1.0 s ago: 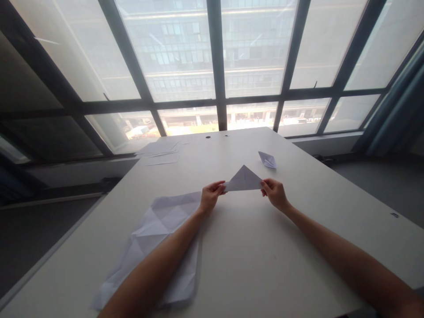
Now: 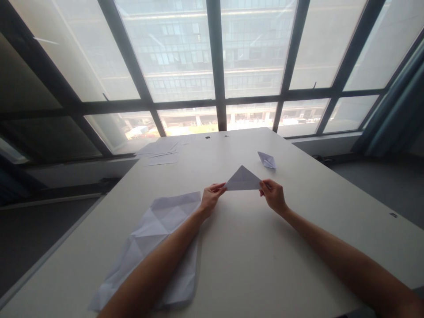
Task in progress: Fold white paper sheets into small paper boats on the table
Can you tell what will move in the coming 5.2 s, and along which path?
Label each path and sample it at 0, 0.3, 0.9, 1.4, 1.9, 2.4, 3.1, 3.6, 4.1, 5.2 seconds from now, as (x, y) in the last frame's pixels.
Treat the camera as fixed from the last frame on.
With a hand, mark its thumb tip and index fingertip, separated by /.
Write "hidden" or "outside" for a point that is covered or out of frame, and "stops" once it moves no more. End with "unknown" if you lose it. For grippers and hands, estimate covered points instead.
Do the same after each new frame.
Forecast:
left hand: (227, 188)/(227, 183) (229, 189)/(229, 187) (232, 191)/(233, 197) (231, 191)/(232, 196) (231, 191)/(234, 197) (232, 193)/(233, 194) (233, 194)/(233, 196) (229, 189)/(229, 190) (228, 187)/(226, 190) (229, 189)/(228, 196)

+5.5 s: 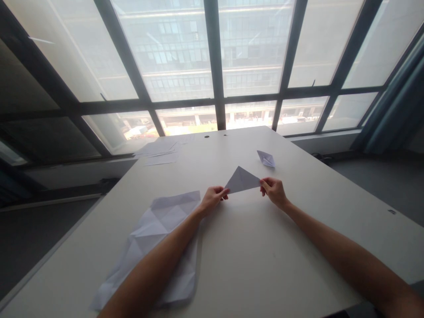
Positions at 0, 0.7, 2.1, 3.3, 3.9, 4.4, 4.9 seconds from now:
folded white paper (boat in progress): (240, 180) (241, 183) (241, 176) (241, 176) (240, 186) (241, 190) (238, 185)
left hand: (230, 189)/(228, 197) (227, 187)/(223, 198) (224, 183)/(226, 191) (218, 183)/(223, 187) (231, 193)/(232, 186) (236, 198)/(236, 190) unknown
right hand: (260, 180)/(260, 185) (259, 184)/(260, 193) (264, 179)/(262, 188) (265, 179)/(263, 188) (258, 186)/(258, 195) (250, 193)/(251, 201) (235, 194)/(235, 190)

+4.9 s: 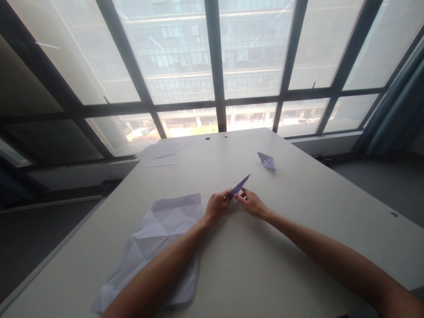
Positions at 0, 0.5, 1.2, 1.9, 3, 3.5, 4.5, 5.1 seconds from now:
folded white paper (boat in progress): (238, 187) (238, 189) (231, 194) (233, 194) (233, 189) (235, 192) (232, 180) (230, 191)
right hand: (235, 196)/(236, 192) (240, 191)/(236, 187) (244, 191)/(237, 184) (246, 193)/(238, 184) (237, 198)/(238, 199) (236, 198)/(240, 201) (243, 187)/(245, 196) (242, 192)/(248, 199)

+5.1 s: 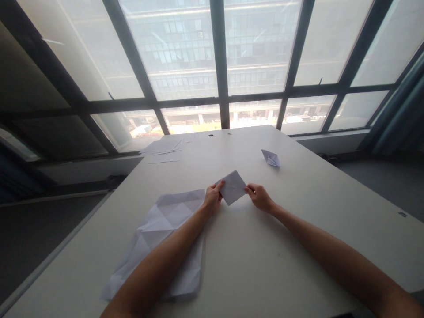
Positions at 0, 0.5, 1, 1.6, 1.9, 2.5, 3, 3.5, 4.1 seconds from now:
folded white paper (boat in progress): (233, 187) (243, 191) (237, 200) (236, 203) (234, 202) (236, 193) (241, 193) (238, 195) (239, 196)
left hand: (224, 181)/(226, 182) (238, 194)/(238, 196) (231, 184)/(231, 196) (234, 187)/(232, 195) (228, 181)/(233, 190) (224, 180)/(227, 180) (243, 203)/(241, 191) (237, 201)/(238, 188) (239, 202)/(241, 189)
right hand: (245, 189)/(251, 196) (253, 180)/(253, 186) (246, 187)/(249, 195) (243, 191)/(247, 196) (243, 191)/(247, 197) (248, 186)/(248, 195) (248, 193)/(246, 188) (241, 200)/(239, 187) (238, 198)/(238, 186)

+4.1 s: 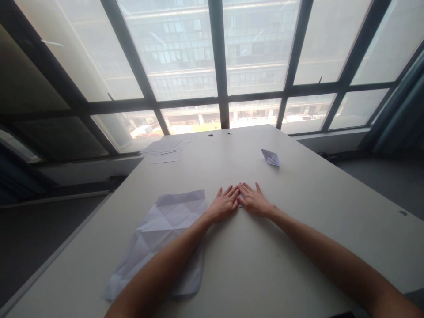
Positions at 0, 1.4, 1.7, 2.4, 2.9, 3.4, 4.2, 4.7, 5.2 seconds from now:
left hand: (238, 201)/(241, 188) (235, 199)/(237, 198) (239, 208)/(239, 197) (233, 193)/(237, 191) (232, 191)/(235, 183) (242, 203)/(242, 189) (232, 194)/(233, 187) (238, 199)/(242, 189) unknown
right hand: (238, 198)/(237, 186) (247, 196)/(242, 197) (249, 195)/(241, 191) (248, 190)/(244, 191) (248, 189)/(245, 184) (248, 189)/(247, 190) (240, 201)/(242, 187) (240, 201)/(240, 187) (264, 178)/(262, 173)

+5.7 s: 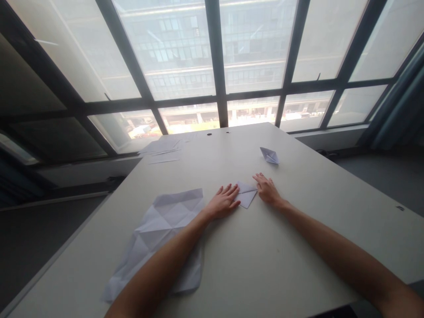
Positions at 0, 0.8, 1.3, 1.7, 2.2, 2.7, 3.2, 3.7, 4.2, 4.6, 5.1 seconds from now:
folded white paper (boat in progress): (245, 194) (242, 195) (241, 198) (240, 193) (239, 190) (239, 190) (239, 191) (239, 191) (238, 190) (237, 190) (241, 189)
left hand: (240, 202)/(241, 188) (238, 198)/(240, 191) (234, 196)/(236, 185) (234, 189)/(235, 187) (233, 194)/(237, 195) (233, 189)/(236, 183) (234, 192)/(239, 190) (241, 201)/(243, 186) (242, 201)/(236, 185) (224, 187)/(227, 177) (242, 200)/(240, 187)
right hand: (258, 184)/(252, 175) (245, 194)/(239, 189) (245, 196)/(246, 188) (244, 187)/(245, 189) (248, 191)/(245, 194) (247, 188)/(243, 186) (247, 190)/(246, 190) (237, 200)/(235, 185) (240, 198)/(242, 184) stops

